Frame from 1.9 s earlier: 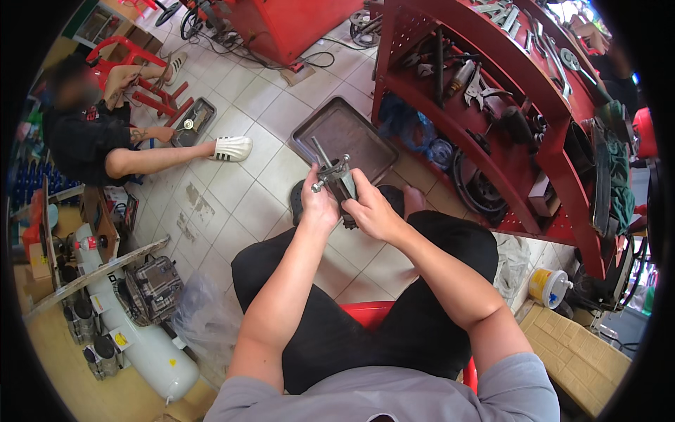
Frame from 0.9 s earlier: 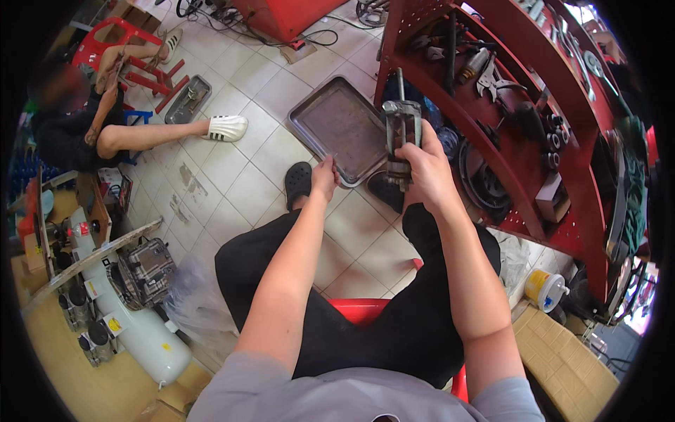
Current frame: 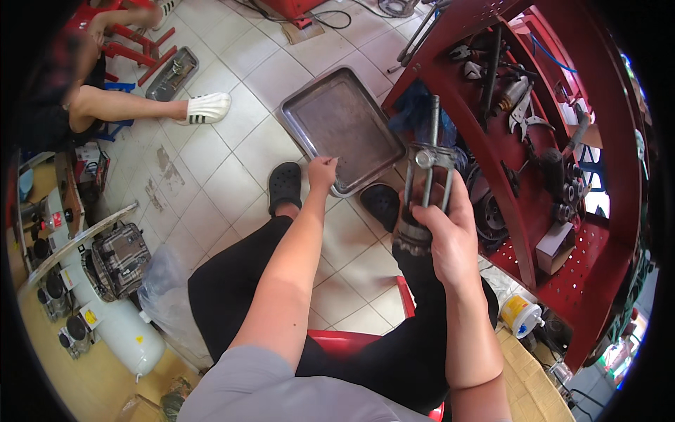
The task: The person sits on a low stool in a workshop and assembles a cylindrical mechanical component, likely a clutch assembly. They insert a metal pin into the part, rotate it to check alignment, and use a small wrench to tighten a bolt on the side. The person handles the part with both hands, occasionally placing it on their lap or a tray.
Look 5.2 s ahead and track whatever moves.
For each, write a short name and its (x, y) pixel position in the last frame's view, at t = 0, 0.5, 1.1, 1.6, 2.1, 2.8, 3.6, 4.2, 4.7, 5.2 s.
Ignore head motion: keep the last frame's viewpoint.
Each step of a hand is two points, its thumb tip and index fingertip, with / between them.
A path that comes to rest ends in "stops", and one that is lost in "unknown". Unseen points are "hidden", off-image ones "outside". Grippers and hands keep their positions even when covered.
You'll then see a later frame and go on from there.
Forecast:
cylindrical metal assembly with shaft: (426, 193) (418, 213) (401, 237) (403, 233) (401, 237) (396, 256) stops
small silver bolt: (333, 159) (343, 220) (358, 236) (359, 228) (360, 222) (348, 220) (358, 216) stops
left hand: (335, 159)/(331, 161) (347, 228)/(341, 210) (359, 246)/(355, 220) (351, 233)/(348, 208) (343, 222)/(345, 210) (340, 213)/(345, 206) stops
right hand: (419, 206)/(420, 178) (399, 216)/(408, 196) (376, 247)/(393, 223) (376, 243)/(394, 221) (380, 244)/(392, 221) (381, 262)/(382, 230) (381, 264)/(382, 236) (393, 263)/(386, 232) (393, 263)/(386, 229) (394, 266)/(385, 235)

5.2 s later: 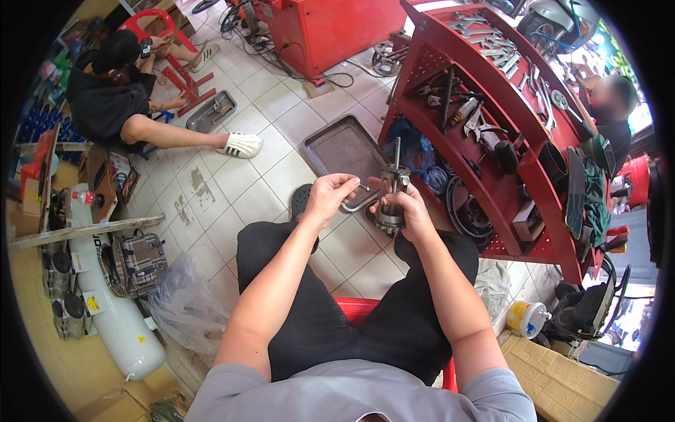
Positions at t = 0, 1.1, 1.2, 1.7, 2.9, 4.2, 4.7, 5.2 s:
left hand: (355, 180)/(358, 181) (353, 178)/(355, 180) (353, 178)/(355, 180) (357, 181)/(361, 182) (350, 181)/(361, 174) (365, 184)/(362, 200) (363, 190)/(360, 203) (365, 190)/(363, 201)
right hand: (391, 197)/(383, 182) (389, 197)/(385, 186) (392, 194)/(390, 186) (376, 189)/(383, 185) (386, 186)/(393, 185) (383, 190)/(390, 187) stops

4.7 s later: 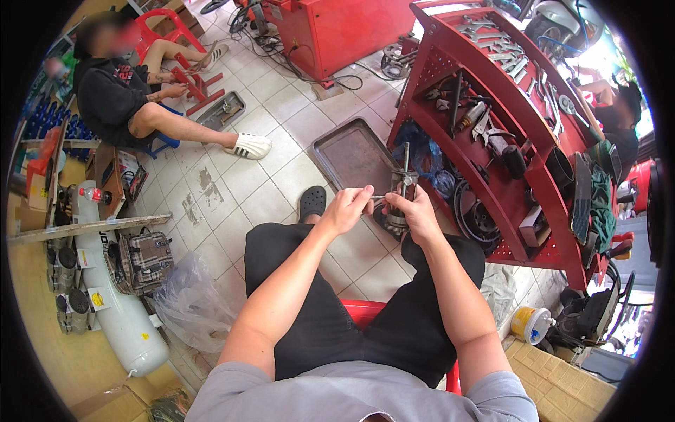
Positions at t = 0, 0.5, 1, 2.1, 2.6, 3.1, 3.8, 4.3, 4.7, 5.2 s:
cylindrical metal assembly with shaft: (401, 196) (400, 197) (398, 197) (398, 197) (383, 204) (417, 185) (429, 194) (434, 202) stops
left hand: (372, 193)/(368, 206) (374, 193)/(372, 204) (378, 202)/(371, 201) (369, 187)/(374, 199) (360, 189)/(380, 201) (341, 180)/(347, 187) (353, 196)/(353, 194) (352, 194)/(352, 192) (353, 195)/(354, 193) (358, 210)/(360, 211)
right hand: (389, 195)/(396, 191) (388, 196)/(396, 192) (385, 198)/(392, 193) (386, 198)/(392, 193) (375, 208)/(377, 199) (404, 185)/(409, 180) (414, 203)/(422, 195) (421, 211)/(428, 205) stops

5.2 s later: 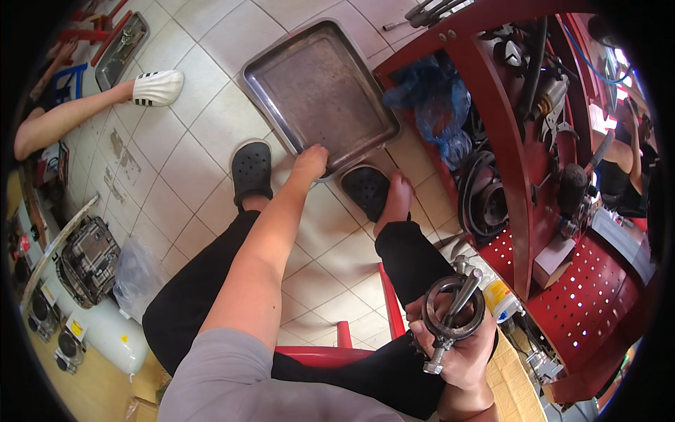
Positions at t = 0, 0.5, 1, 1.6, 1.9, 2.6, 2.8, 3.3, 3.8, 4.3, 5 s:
cylindrical metal assembly with shaft: (450, 311) (450, 315) (447, 309) (373, 300) (361, 287) (327, 235) (336, 228) (340, 248) (343, 255) (345, 251) (339, 251)
left hand: (321, 161)/(324, 160) (316, 157)/(322, 157) (309, 142)/(308, 136) (333, 330)/(334, 306) (326, 315)/(318, 292) (298, 241)/(299, 224) (297, 233)/(300, 208) (294, 242)/(289, 250) (309, 226)/(296, 250) (305, 229)/(297, 252) (308, 223)/(300, 248)
right hand: (415, 327)/(438, 314) (413, 330)/(435, 303) (415, 325)/(431, 292) (365, 308)/(384, 286) (345, 296)/(366, 269) (363, 212)/(353, 221) (372, 214)/(363, 226) (386, 242)/(379, 239) (383, 241)/(379, 255) (386, 255)/(382, 269) (374, 241)/(371, 264)

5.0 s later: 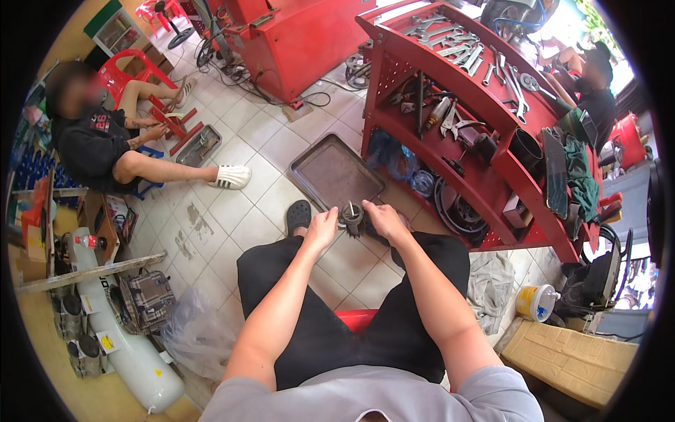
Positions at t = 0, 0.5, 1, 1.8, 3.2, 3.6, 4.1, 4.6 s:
cylindrical metal assembly with shaft: (352, 217) (345, 212) (348, 220) (362, 208) outside outside stops
left hand: (335, 206)/(333, 224) (334, 202)/(329, 217) (338, 207)/(330, 218) (341, 196)/(339, 213) outside outside outside/(346, 421) outside
right hand: (365, 201)/(371, 221) (364, 206)/(366, 216) (366, 222)/(360, 215) (354, 223)/(365, 200) outside outside stops

